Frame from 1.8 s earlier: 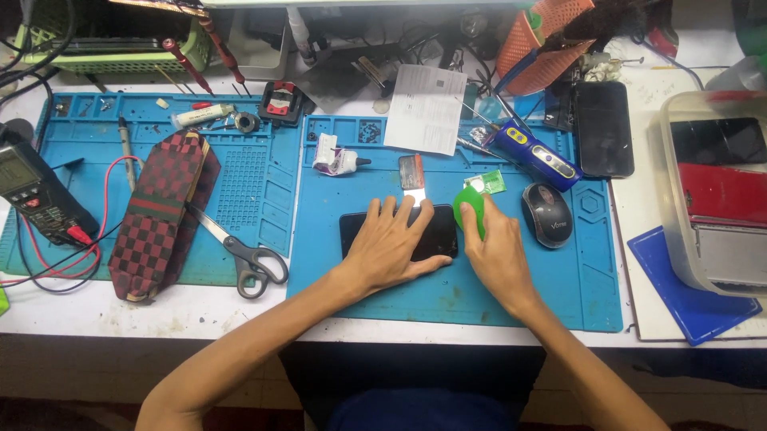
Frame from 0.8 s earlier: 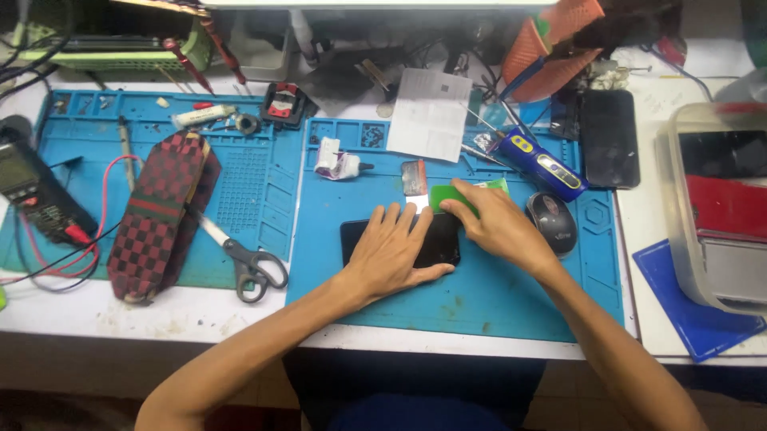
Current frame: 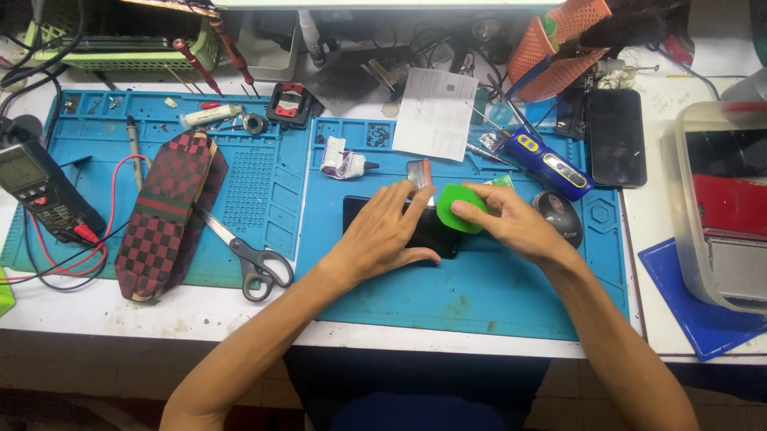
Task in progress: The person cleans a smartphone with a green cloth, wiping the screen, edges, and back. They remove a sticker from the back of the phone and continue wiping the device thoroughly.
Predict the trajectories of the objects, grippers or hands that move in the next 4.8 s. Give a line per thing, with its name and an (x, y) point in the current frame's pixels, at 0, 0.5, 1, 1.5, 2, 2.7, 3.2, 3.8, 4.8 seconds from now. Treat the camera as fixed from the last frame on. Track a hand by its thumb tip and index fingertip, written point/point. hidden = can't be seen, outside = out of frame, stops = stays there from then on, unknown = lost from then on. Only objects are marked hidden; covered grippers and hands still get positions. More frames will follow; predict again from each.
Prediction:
black smartphone with blue edges: (401, 227) (406, 204) (390, 214) (389, 210) (400, 211) (398, 209) (397, 209) (412, 221) (319, 216)
flat green plastic pry card: (461, 208) (468, 195) (463, 199) (464, 198) (451, 210) (449, 212) (445, 210) (460, 190) (456, 195)
left hand: (439, 258)/(434, 188) (396, 194)/(392, 173) (376, 157)/(389, 157) (359, 157)/(369, 155) (401, 167)/(399, 155) (382, 171)/(378, 154) (383, 182)/(377, 168) (408, 181)/(409, 165) (302, 171)/(302, 154)
right hand: (444, 199)/(444, 220) (456, 194)/(444, 196) (461, 193)/(440, 193) (456, 194)/(446, 190) (430, 214)/(430, 206) (429, 212)/(432, 212) (426, 205)/(429, 211) (443, 183)/(443, 188) (325, 180)/(321, 166)

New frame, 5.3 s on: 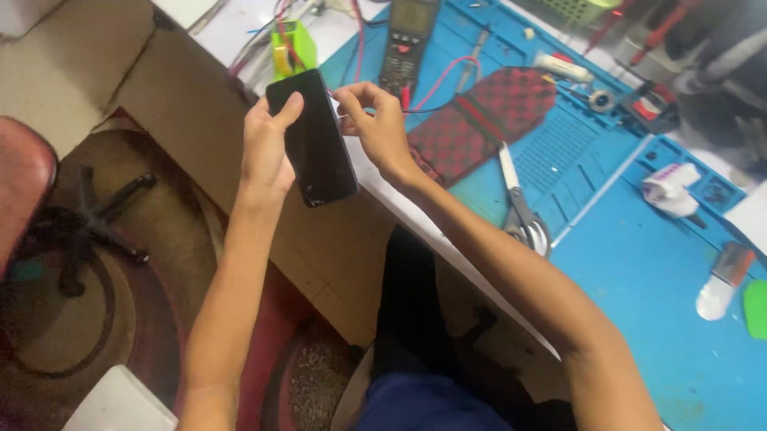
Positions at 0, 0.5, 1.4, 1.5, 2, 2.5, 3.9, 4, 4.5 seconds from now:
black smartphone with blue edges: (313, 138) (257, 121) (270, 122) (272, 122) (270, 125) (343, 166) outside outside outside
left hand: (301, 94)/(301, 89) (236, 83)/(239, 72) (252, 83)/(260, 76) (246, 86)/(254, 80) (255, 89)/(267, 83) (331, 121)/(339, 112) outside outside outside
right hand: (337, 91)/(334, 102) (284, 60)/(290, 82) (286, 90)/(291, 99) (288, 87)/(293, 100) (300, 94)/(305, 98) (404, 168)/(403, 165) outside outside outside

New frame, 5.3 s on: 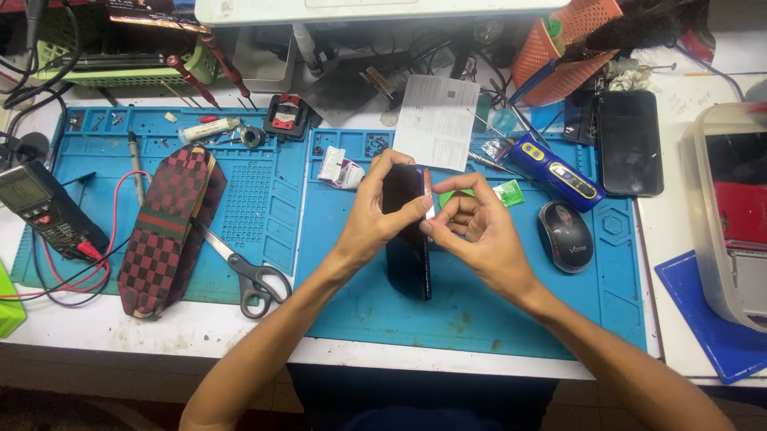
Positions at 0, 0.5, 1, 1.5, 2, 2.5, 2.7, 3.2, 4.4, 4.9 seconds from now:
black smartphone with blue edges: (409, 231) (392, 221) (379, 209) (406, 183) (402, 184) (400, 200) (407, 209) (414, 206) (406, 238) (407, 244)
flat green plastic pry card: (458, 200) (458, 200) (458, 200) (458, 200) (458, 200) (458, 202) (457, 200) (469, 184) (450, 210) (450, 202)
left hand: (431, 200)/(419, 169) (397, 168)/(391, 167) (364, 152)/(367, 147) (422, 212)/(386, 104) (421, 210)/(383, 99) (427, 218)/(386, 119) (431, 226)/(394, 124) (458, 232)/(393, 139) (416, 179)/(417, 169) (416, 185)/(421, 177)
right hand: (425, 228)/(436, 188) (406, 251)/(403, 203) (397, 281)/(391, 209) (415, 249)/(410, 183) (416, 250)/(413, 182) (459, 215)/(471, 178) (452, 221)/(457, 177) (451, 192)/(450, 174) (433, 208)/(438, 207) (434, 195)/(434, 201)

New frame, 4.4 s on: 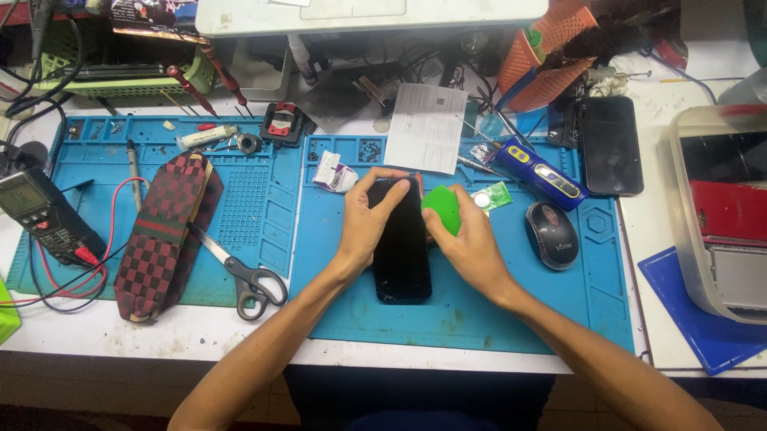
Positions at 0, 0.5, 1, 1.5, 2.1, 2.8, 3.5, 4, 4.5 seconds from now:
black smartphone with blue edges: (399, 239) (400, 245) (400, 250) (394, 255) (397, 254) (397, 262) (400, 263) (409, 221) (397, 211)
flat green plastic pry card: (441, 212) (438, 205) (438, 197) (435, 194) (439, 200) (438, 208) (431, 192) (465, 179) (479, 182)
left hand: (407, 182)/(408, 173) (407, 187)/(412, 180) (410, 193)/(415, 185) (409, 196)/(412, 196) (398, 187)/(402, 188) (397, 184)/(395, 218) (416, 180)/(425, 210) (441, 233)/(403, 183) (421, 244)/(417, 172)
right hand: (425, 209)/(429, 208) (425, 197)/(426, 203) (428, 188)/(428, 194) (419, 194)/(418, 196) (438, 188)/(431, 193) (431, 197)/(425, 208) (407, 186)/(415, 198) (448, 167)/(444, 184) (457, 175)/(454, 186)

